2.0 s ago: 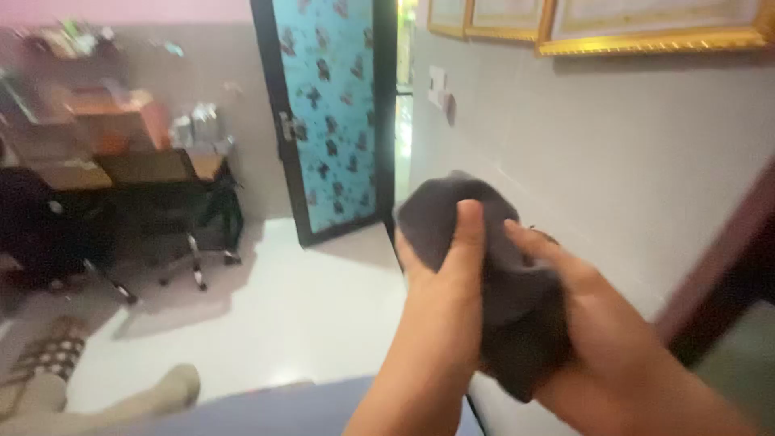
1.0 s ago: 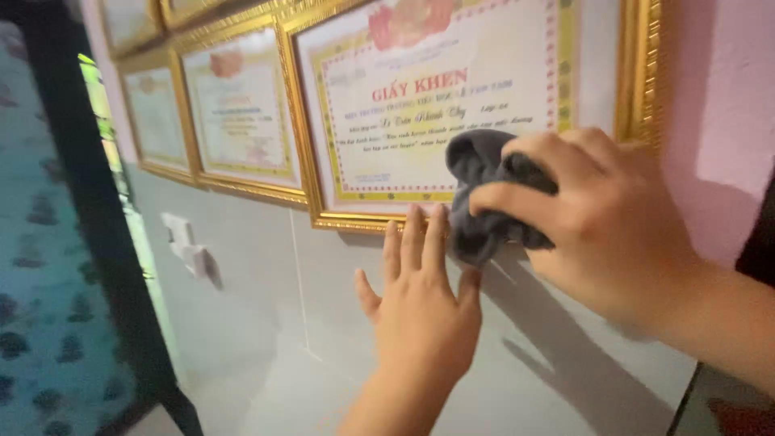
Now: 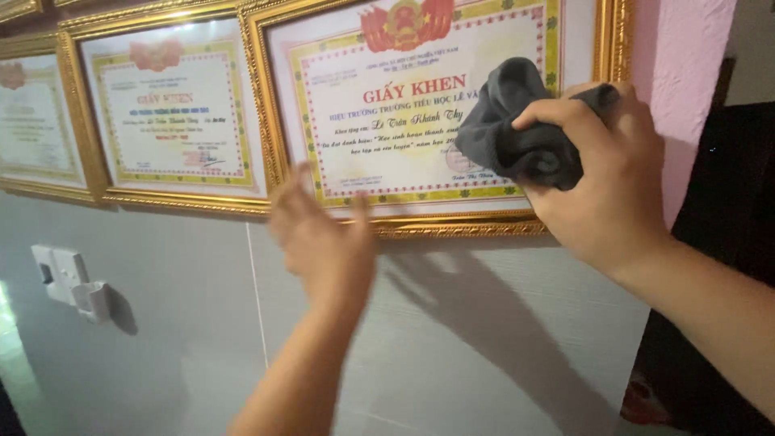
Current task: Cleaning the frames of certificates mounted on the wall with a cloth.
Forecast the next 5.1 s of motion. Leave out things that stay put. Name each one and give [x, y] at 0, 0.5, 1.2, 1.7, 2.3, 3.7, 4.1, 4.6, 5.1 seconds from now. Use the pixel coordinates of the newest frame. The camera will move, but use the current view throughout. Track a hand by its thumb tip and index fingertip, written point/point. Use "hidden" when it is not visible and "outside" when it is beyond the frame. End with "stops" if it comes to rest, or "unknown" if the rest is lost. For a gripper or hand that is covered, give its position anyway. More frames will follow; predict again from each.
dark gray cloth: [523, 127] [537, 128] [537, 147] [493, 198] [426, 201] [304, 75] [327, 220] [429, 80] [499, 91]
left hand: [363, 195]/[309, 165] [285, 163]/[270, 163] [282, 157]/[268, 151] [283, 158]/[268, 148] [283, 160]/[269, 151] [290, 160]/[278, 148] [283, 167]/[276, 151] [403, 215]/[346, 179] [443, 217]/[377, 195]
right hand: [521, 172]/[523, 121] [525, 177]/[536, 127] [521, 190]/[534, 152] [520, 231]/[488, 204] [453, 219]/[421, 207] [331, 97]/[290, 70] [372, 228]/[322, 224] [438, 120]/[418, 82] [515, 129]/[497, 92]

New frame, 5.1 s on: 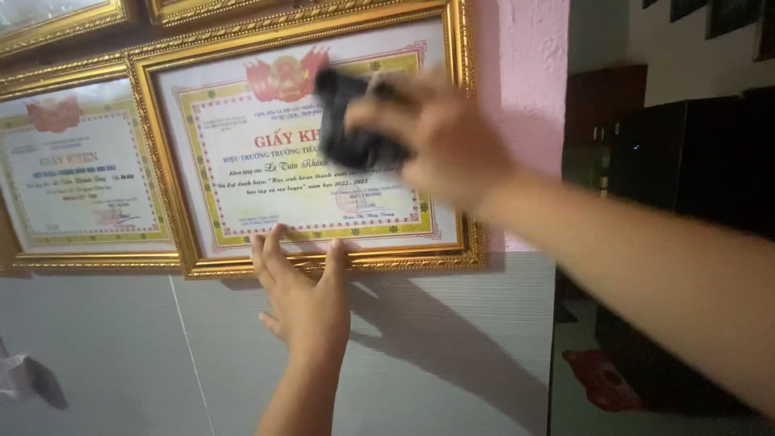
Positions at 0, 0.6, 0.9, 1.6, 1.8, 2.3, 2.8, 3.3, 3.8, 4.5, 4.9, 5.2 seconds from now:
dark gray cloth: [361, 121] [376, 113] [372, 238] [431, 161] [465, 28] [460, 65] [445, 195] [399, 210] [273, 247] [258, 249] [227, 259] [225, 255]
left hand: [342, 240]/[275, 224] [340, 237]/[259, 226] [342, 235]/[239, 250] [344, 233]/[237, 248] [342, 235]/[238, 247] [341, 237]/[237, 245] [335, 245]/[241, 242] [296, 287]/[255, 236] [249, 291]/[222, 232] [203, 277]/[178, 236] [181, 250]/[196, 232] [176, 262]/[208, 250]
right hand: [387, 154]/[354, 124] [404, 147]/[370, 113] [421, 251]/[369, 246] [463, 203]/[429, 158] [481, 63]/[476, 5] [484, 110]/[474, 49] [464, 233]/[450, 181] [408, 247]/[394, 205] [297, 285]/[263, 247] [284, 285]/[248, 255] [252, 290]/[218, 262] [255, 285]/[218, 262]

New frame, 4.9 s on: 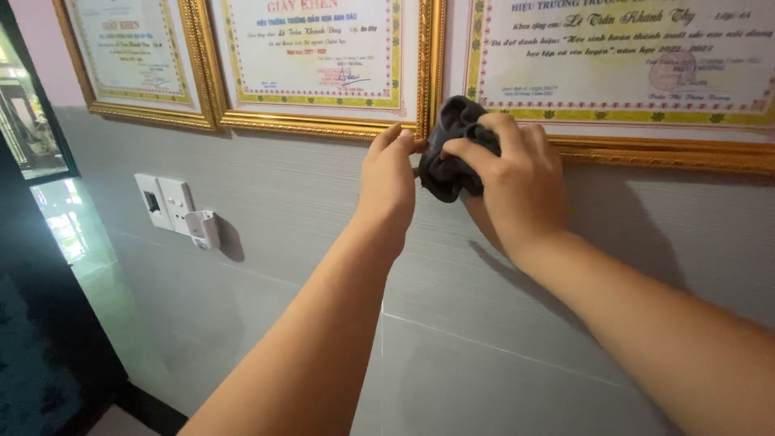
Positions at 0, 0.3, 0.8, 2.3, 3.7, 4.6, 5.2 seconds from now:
dark gray cloth: [455, 150] [451, 147] [430, 113] outside [702, 112] [670, 67] outside
left hand: [407, 134]/[402, 123] [404, 146]/[417, 142] [376, 140]/[399, 136] [514, 183]/[451, 141] [570, 200]/[557, 128] [561, 213]/[551, 134] [577, 194]/[557, 112]
right hand: [470, 188]/[450, 151] [472, 184]/[446, 152] [445, 143]/[422, 118] [760, 176]/outside [676, 154]/[712, 93] [673, 121]/[672, 69] [764, 99]/outside

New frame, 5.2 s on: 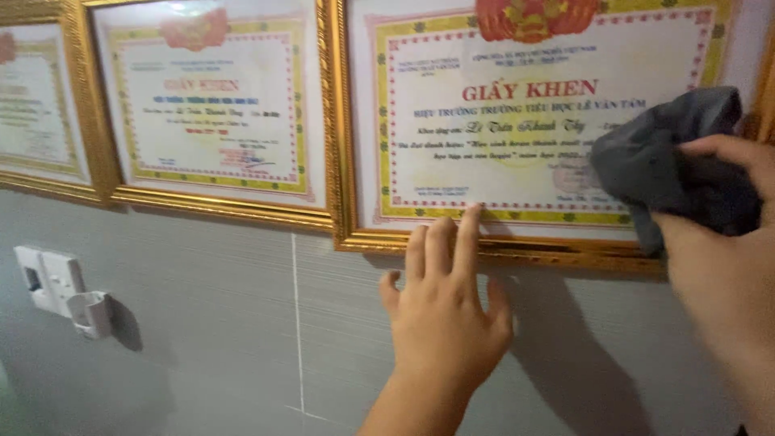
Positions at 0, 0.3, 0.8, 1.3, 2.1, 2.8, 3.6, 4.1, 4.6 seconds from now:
dark gray cloth: [678, 167] [692, 200] [704, 203] [707, 123] [618, 215] [674, 212] [705, 12] [542, 127] [430, 150]
left hand: [494, 287]/[467, 203] [481, 264]/[466, 194] [485, 275]/[476, 233] [477, 273]/[474, 235] [485, 271]/[476, 234] [490, 271]/[485, 234] [496, 269]/[489, 232] [482, 259]/[494, 231] [472, 270]/[484, 240]
right hand: [649, 200]/[689, 148] [656, 234]/[697, 184] [666, 235]/[713, 181] [687, 189]/[701, 132] [643, 270]/[625, 216] [689, 254]/[687, 198] [735, 88]/[732, 23] [568, 183]/[541, 136] [463, 183]/[424, 160]

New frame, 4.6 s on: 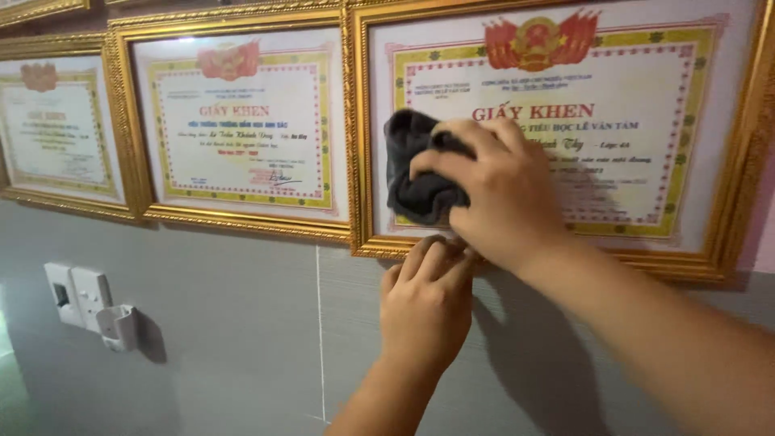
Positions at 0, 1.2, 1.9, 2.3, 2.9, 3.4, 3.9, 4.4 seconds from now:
dark gray cloth: [426, 167] [692, 166] [689, 180] [683, 79] [664, 105] [572, 206] [478, 221] [431, 92]
left hand: [465, 276]/[476, 248] [463, 291]/[474, 221] [455, 293]/[471, 223] [451, 304]/[465, 226] [450, 325]/[461, 237] [449, 321]/[456, 230] [449, 311]/[442, 244] [436, 309]/[443, 261]
right hand: [456, 197]/[421, 176] [680, 214]/[697, 175] [667, 215]/[698, 174] [738, 131]/[713, 93] [696, 174]/[682, 137] [598, 252]/[572, 220] [499, 249]/[474, 222] [454, 130]/[430, 96]

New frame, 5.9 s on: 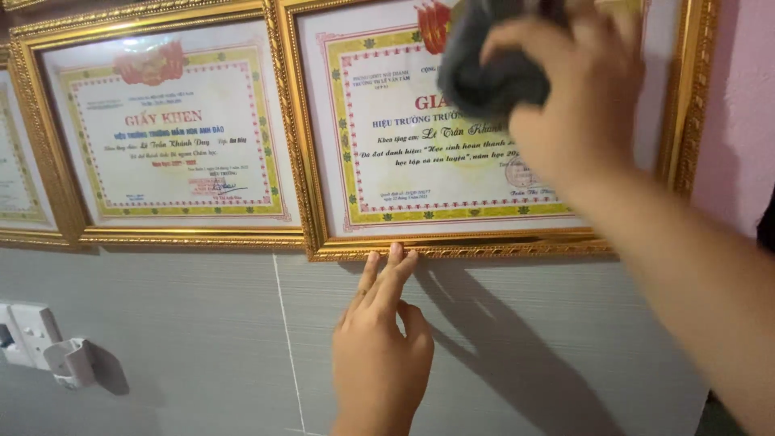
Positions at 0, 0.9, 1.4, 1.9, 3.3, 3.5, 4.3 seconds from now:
dark gray cloth: [496, 58] [565, 136] [542, 12] [326, 47] [510, 239] [569, 224] [521, 41]
left hand: [399, 305]/[410, 257] [404, 303]/[411, 254] [407, 277]/[407, 222] [416, 277]/[412, 232] [443, 287]/[433, 248] [447, 301]/[426, 238] [460, 316]/[435, 242]
right hand: [526, 95]/[500, 67] [602, 178]/[564, 143] [580, 64]/[555, 26] [355, 85]/[322, 54] [550, 277]/[507, 243] [611, 265]/[569, 225] [567, 44]/[575, 8]

